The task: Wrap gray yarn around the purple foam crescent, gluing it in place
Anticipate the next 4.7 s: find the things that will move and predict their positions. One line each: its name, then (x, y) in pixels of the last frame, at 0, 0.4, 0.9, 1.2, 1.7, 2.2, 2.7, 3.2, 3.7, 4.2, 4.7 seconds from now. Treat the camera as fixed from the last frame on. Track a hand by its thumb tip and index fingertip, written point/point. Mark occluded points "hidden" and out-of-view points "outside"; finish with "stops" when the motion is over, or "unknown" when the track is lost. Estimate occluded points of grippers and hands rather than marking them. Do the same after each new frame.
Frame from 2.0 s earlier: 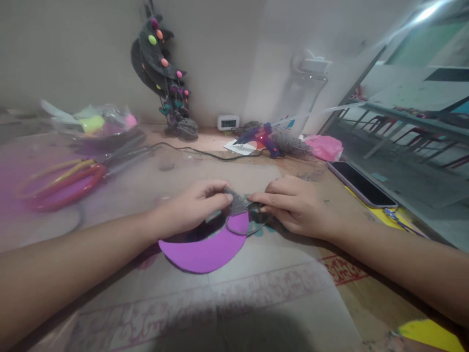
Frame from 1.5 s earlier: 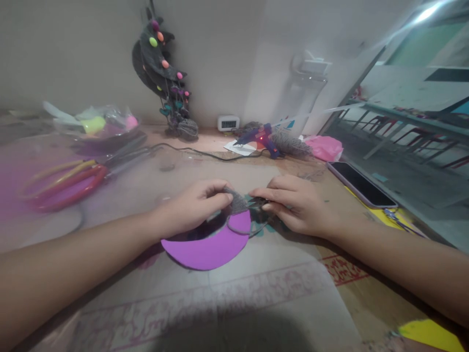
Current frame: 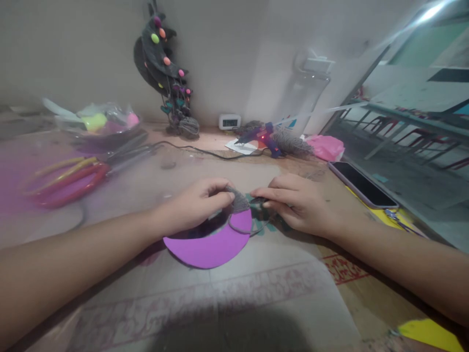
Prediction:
small pink thread snips: (257, 200) (255, 204) (258, 200) (254, 205) (253, 206) (253, 205) (261, 189) (254, 203) (255, 203) (254, 203) (260, 195)
right hand: (266, 203)/(253, 195) (264, 207)/(250, 199) (266, 204)/(252, 197) (262, 207)/(250, 199) (261, 208)/(249, 200) (259, 207)/(248, 201) (266, 195)/(254, 182) (262, 208)/(249, 198) (262, 206)/(250, 198) (263, 205)/(251, 198) (266, 198)/(252, 190)

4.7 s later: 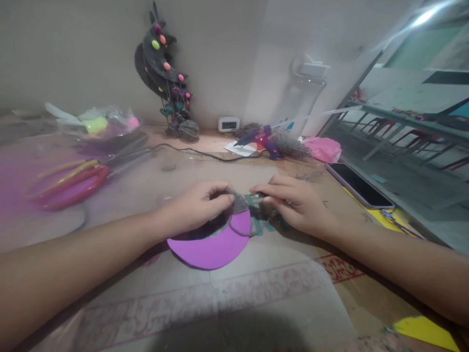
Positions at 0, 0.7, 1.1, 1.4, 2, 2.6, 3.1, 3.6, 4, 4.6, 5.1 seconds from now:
purple foam crescent: (221, 248) (222, 246) (222, 249) (222, 249) (230, 241) (254, 218) (252, 227) (248, 224) (247, 225) (241, 226) (240, 230)
gray yarn strand: (236, 230) (237, 228) (237, 231) (237, 231) (240, 224) (249, 192) (251, 218) (247, 217) (245, 217) stops
small pink thread snips: (259, 197) (259, 192) (255, 199) (254, 200) (262, 174) (259, 179) (256, 183) stops
blue hot glue gun: (259, 135) (259, 135) (259, 135) (259, 135) (259, 135) (259, 135) (259, 135) (259, 134) (272, 130) (299, 181) (287, 197)
left hand: (233, 199)/(232, 209) (234, 197)/(232, 207) (234, 199)/(232, 209) (234, 200)/(232, 210) (234, 191)/(233, 202) (232, 176)/(233, 180) (236, 181)/(229, 198) (233, 179)/(228, 196) stops
right hand: (264, 199)/(251, 192) (264, 197)/(251, 188) (262, 202)/(249, 194) (260, 203)/(247, 195) (266, 181)/(256, 157) (254, 191)/(251, 201) (276, 159)/(280, 168) (256, 150)/(261, 145) (262, 145)/(262, 150) (284, 196)/(279, 199) (273, 212)/(285, 212)

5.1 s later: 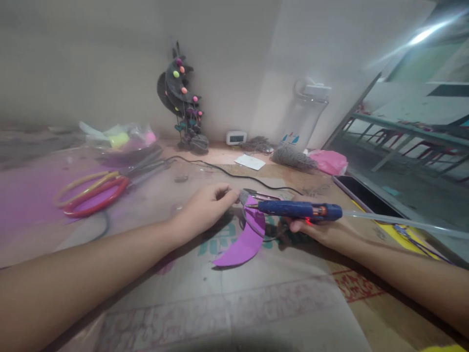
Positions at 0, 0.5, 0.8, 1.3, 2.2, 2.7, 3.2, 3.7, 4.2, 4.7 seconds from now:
blue hot glue gun: (297, 210) (295, 212) (294, 213) (296, 213) (297, 212) (297, 211) (298, 209) (298, 206) (299, 204) (301, 198)
right hand: (282, 224)/(294, 225) (280, 225)/(287, 225) (280, 228)/(286, 223) (280, 227)/(286, 227) (282, 226)/(289, 226) (280, 224)/(292, 223) (282, 220)/(294, 222) (282, 217)/(292, 218) (283, 214)/(294, 217) (289, 204)/(289, 206)

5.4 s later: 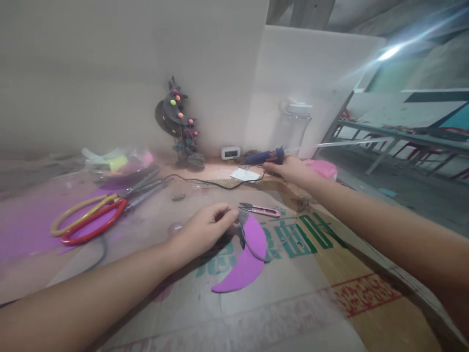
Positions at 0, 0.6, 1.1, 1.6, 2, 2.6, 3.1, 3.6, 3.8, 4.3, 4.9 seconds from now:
purple foam crescent: (251, 260) (251, 259) (247, 239) (246, 260) (249, 256) (252, 270) (252, 267) (252, 272) (253, 278) (254, 283) (254, 290)
gray yarn strand: (250, 248) (251, 247) (249, 226) (236, 234) (253, 228) (252, 229) (252, 229) (254, 230) (254, 229) (255, 233) (256, 234)
left hand: (239, 211)/(234, 227) (239, 210)/(235, 226) (228, 198)/(228, 212) (235, 209)/(233, 225) (236, 209)/(233, 223) (241, 218)/(236, 234) (241, 217)/(237, 233) (242, 219)/(236, 235) (243, 222)/(235, 238) (245, 226)/(237, 241) (247, 229)/(238, 245)
right hand: (264, 166)/(266, 167) (278, 175)/(278, 165) (267, 247)/(265, 237) (248, 225)/(247, 231) (273, 214)/(273, 221) (268, 210)/(269, 217) (261, 227)/(250, 204) (260, 227)/(262, 228) stops

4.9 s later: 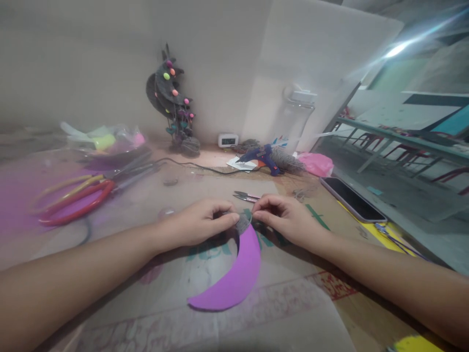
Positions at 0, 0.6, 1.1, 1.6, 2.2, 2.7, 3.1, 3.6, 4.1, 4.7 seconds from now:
purple foam crescent: (244, 274) (244, 277) (252, 254) (247, 260) (244, 263) (245, 266) (245, 268) (245, 274) (249, 266) (249, 262)
gray yarn strand: (249, 222) (251, 222) (256, 208) (250, 215) (250, 216) (251, 220) (251, 222) (252, 225) (251, 214) (252, 213)
left hand: (241, 216)/(231, 232) (242, 219)/(232, 234) (238, 205)/(231, 220) (240, 209)/(237, 217) (241, 212)/(238, 221) (242, 216)/(237, 225) (242, 219)/(239, 226) (244, 223)/(241, 230) (242, 215)/(238, 224) (241, 210)/(236, 219)
right hand: (253, 214)/(255, 218) (254, 211)/(256, 216) (266, 201)/(268, 212) (255, 217)/(262, 229) (252, 223)/(250, 215) (254, 215)/(259, 225) (253, 214)/(257, 224) (252, 216)/(255, 226) (256, 207)/(255, 202) (255, 216)/(258, 205)

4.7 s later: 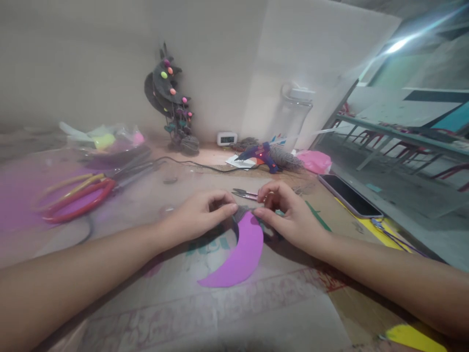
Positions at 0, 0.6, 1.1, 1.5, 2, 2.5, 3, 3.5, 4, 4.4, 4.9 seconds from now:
purple foam crescent: (247, 256) (246, 264) (246, 266) (245, 260) (249, 256) (248, 251) (246, 251) (247, 249) (245, 246) stops
gray yarn strand: (250, 209) (247, 219) (247, 220) (247, 214) (249, 220) (255, 220) (255, 221) (255, 220) (253, 222) stops
blue hot glue gun: (259, 152) (259, 152) (259, 152) (259, 152) (259, 152) (259, 152) (257, 152) (278, 151) (292, 200) (289, 204) (287, 206)
left hand: (239, 207)/(234, 216) (242, 214)/(239, 222) (242, 217)/(239, 224) (241, 211)/(237, 219) (240, 210)/(236, 218) (239, 206)/(234, 214) (239, 205)/(233, 215) (238, 206)/(233, 214) (237, 205)/(234, 211) stops
right hand: (253, 212)/(256, 201) (251, 215)/(253, 222) (249, 215)/(251, 224) (250, 216)/(251, 220) (255, 221)/(254, 224) (280, 172)/(283, 171) (260, 164)/(264, 156) (272, 166)/(268, 166) (279, 211)/(286, 212) (275, 214)/(288, 215) (274, 216)/(287, 216)

